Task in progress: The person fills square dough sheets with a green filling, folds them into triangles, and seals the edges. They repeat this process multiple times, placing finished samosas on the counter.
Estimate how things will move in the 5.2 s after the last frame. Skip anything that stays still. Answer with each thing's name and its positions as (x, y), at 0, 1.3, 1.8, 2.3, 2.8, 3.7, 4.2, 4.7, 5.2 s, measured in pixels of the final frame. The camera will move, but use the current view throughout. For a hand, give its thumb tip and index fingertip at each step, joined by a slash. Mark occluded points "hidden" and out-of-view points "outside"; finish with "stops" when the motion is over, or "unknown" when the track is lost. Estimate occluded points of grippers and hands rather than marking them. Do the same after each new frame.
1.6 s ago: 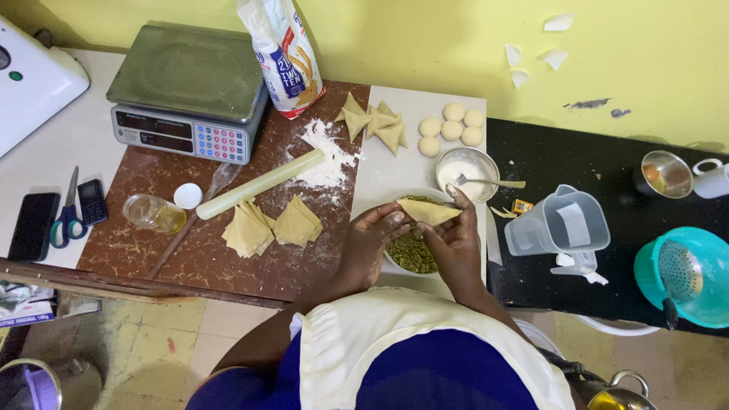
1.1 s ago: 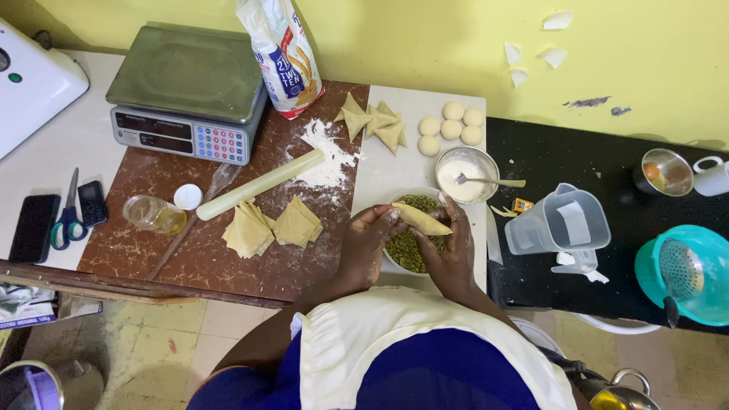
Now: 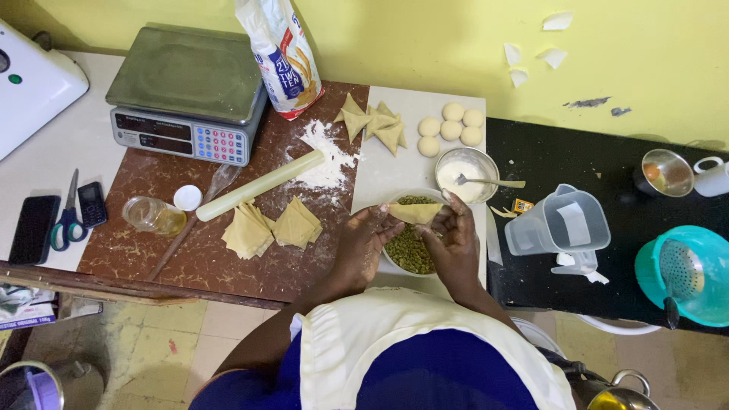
folded triangular samosa: (416, 213) (390, 125) (370, 159) stops
dough sheet samosa wrapper: (296, 222) (296, 222) (300, 220) (361, 214) (378, 217) (424, 226) (428, 234) (419, 204) (400, 234)
left hand: (382, 210)/(392, 209) (352, 220)/(355, 208) (294, 223)/(295, 221) (352, 210)/(352, 205) (361, 198)/(360, 200) (403, 213)/(405, 193) (401, 220)/(412, 211) (406, 246)/(408, 219) (409, 250)/(413, 224)
right hand: (422, 228)/(447, 196) (401, 125)/(403, 111) (399, 149)/(405, 133) (370, 211)/(384, 200) (378, 252)/(374, 241) (390, 252)/(409, 229) (405, 242)/(411, 231) (407, 229)/(418, 205) (396, 270)/(408, 246)

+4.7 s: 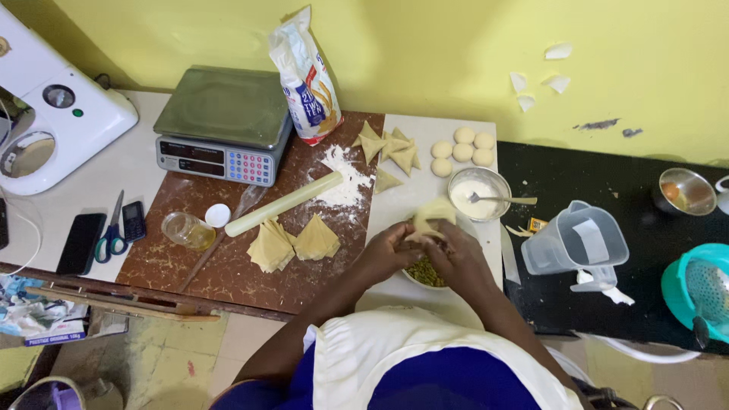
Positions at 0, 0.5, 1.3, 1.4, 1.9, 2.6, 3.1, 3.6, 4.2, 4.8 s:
dough sheet samosa wrapper: (432, 220) (414, 246) (427, 259) (419, 255) (395, 244) (396, 243) (396, 239) (414, 241) stops
metal spoon: (463, 251) (463, 251) (463, 251) (463, 251) (450, 246) (459, 247) (452, 244) (442, 234) (452, 232) (443, 239)
left hand: (419, 258)/(421, 233) (423, 263)/(426, 239) (429, 280)/(434, 251) (423, 280)/(428, 252) (403, 269)/(397, 239) (396, 259)/(397, 241) (398, 248)/(398, 239) (432, 267)/(421, 231) (436, 258)/(426, 228) (427, 270)/(426, 237)
right hand: (420, 242)/(431, 220) (410, 278)/(421, 255) (440, 234)/(442, 214) (454, 222)/(459, 214) (467, 253)/(462, 246) (463, 241)/(464, 237) (455, 246)/(457, 238) (453, 235)/(454, 234) (449, 230)/(450, 228) (426, 237)/(437, 235)

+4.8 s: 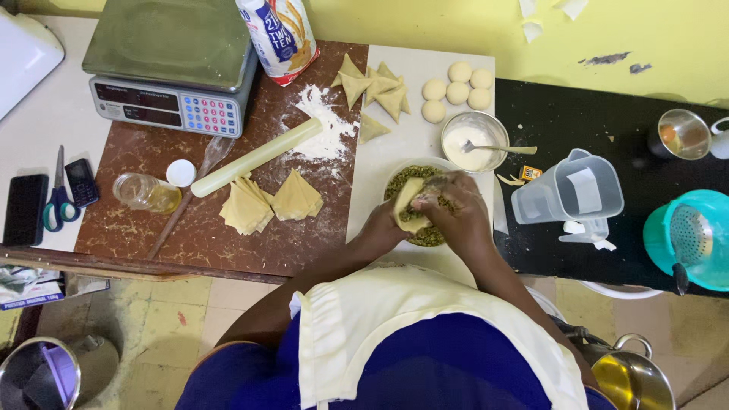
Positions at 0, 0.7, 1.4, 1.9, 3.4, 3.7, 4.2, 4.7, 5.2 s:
dough sheet samosa wrapper: (409, 205) (402, 200) (381, 194) (398, 190) (379, 187) (382, 190) (399, 199) (406, 205) (420, 193)
metal spoon: (437, 196) (443, 202) (423, 209) (464, 187) (442, 195) (421, 206) (426, 196) (425, 195) (453, 181)
left hand: (417, 228)/(417, 191) (413, 219)/(411, 199) (400, 219)/(393, 191) (409, 213)/(395, 184) (393, 201)/(390, 189) (399, 207)/(382, 180) (413, 219)/(407, 182) (425, 228)/(408, 178) (417, 220)/(422, 207)
right hand: (420, 198)/(432, 193) (434, 196)/(434, 189) (427, 213)/(423, 205) (464, 190)/(464, 188) (455, 203)/(451, 194) (433, 208)/(434, 203) (437, 197)/(437, 195) (430, 202)/(430, 195) (442, 182)/(443, 174)

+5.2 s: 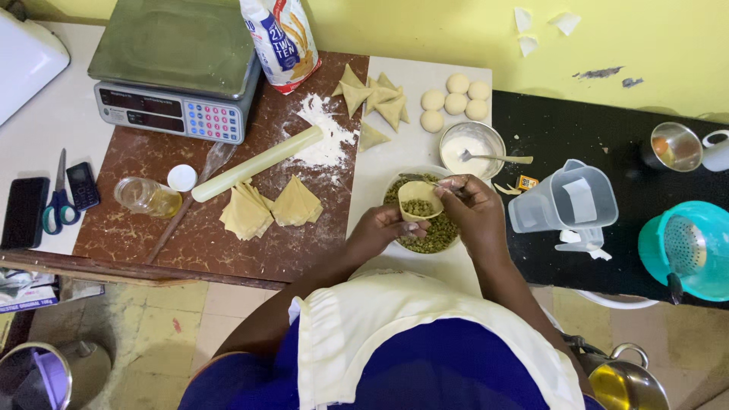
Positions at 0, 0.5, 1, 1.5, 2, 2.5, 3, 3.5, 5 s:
dough sheet samosa wrapper: (419, 202) (418, 206) (408, 206) (410, 212) (399, 206) (420, 210) (415, 203) (420, 203) (423, 210)
metal spoon: (452, 190) (441, 192) (436, 207) (438, 209) (455, 195) hidden hidden hidden hidden
left hand: (416, 228)/(421, 216) (416, 225)/(418, 196) (408, 223)/(411, 197) (404, 232)/(413, 206) (405, 220)/(412, 198) (418, 233)/(424, 207) (417, 223)/(420, 200) (420, 221)/(425, 197) (410, 226)/(422, 212)
right hand: (441, 191)/(443, 184) (440, 190)/(443, 180) (446, 202)/(448, 199) (444, 207)/(444, 207) (473, 202)/(466, 202) (435, 204)/(439, 199) (425, 215)/(429, 208) (421, 217)/(425, 206) (409, 224)/(419, 216)

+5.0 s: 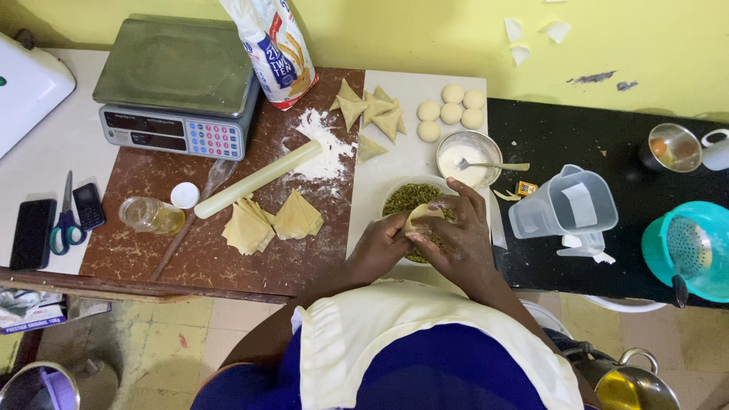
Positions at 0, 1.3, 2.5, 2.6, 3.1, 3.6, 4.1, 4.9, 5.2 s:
dough sheet samosa wrapper: (421, 218) (414, 211) (411, 214) (408, 214) (405, 210) (405, 212) (408, 218) (413, 235) (413, 235)
left hand: (410, 234)/(422, 220) (415, 228)/(419, 216) (412, 221)/(412, 207) (410, 220)/(411, 207) (404, 212)/(405, 203) (406, 213)/(409, 204) (406, 223)/(408, 212) (411, 240)/(417, 225) (411, 240)/(418, 227)
right hand: (408, 232)/(417, 224) (426, 222)/(416, 214) (456, 180)/(473, 177) (453, 183)/(471, 182) (484, 192)/(465, 187) (454, 252)/(433, 219) (457, 258)/(443, 230) (457, 275)/(428, 218) (452, 287)/(427, 221)

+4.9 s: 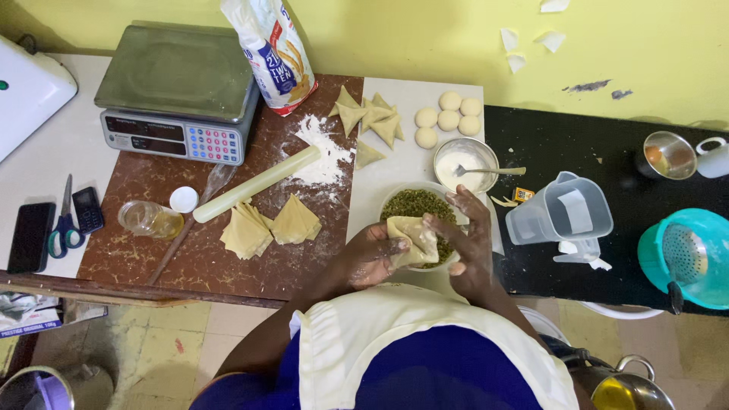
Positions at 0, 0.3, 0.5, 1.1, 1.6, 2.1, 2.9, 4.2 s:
dough sheet samosa wrapper: (412, 240) (412, 240) (413, 239) (411, 230) (406, 219) (405, 223) (406, 228) (396, 217)
left hand: (410, 246)/(416, 231) (410, 245)/(417, 232) (411, 244)/(415, 231) (414, 235)/(414, 225) (406, 227)/(410, 219) (412, 224)/(408, 211) (408, 231)/(410, 221) (397, 217)/(396, 187)
right hand: (455, 281)/(427, 224) (450, 292)/(426, 227) (481, 202)/(466, 190) (475, 158)/(484, 172) (424, 234)/(408, 206) (426, 250)/(411, 207) (418, 228)/(425, 196) (427, 227)/(439, 211)

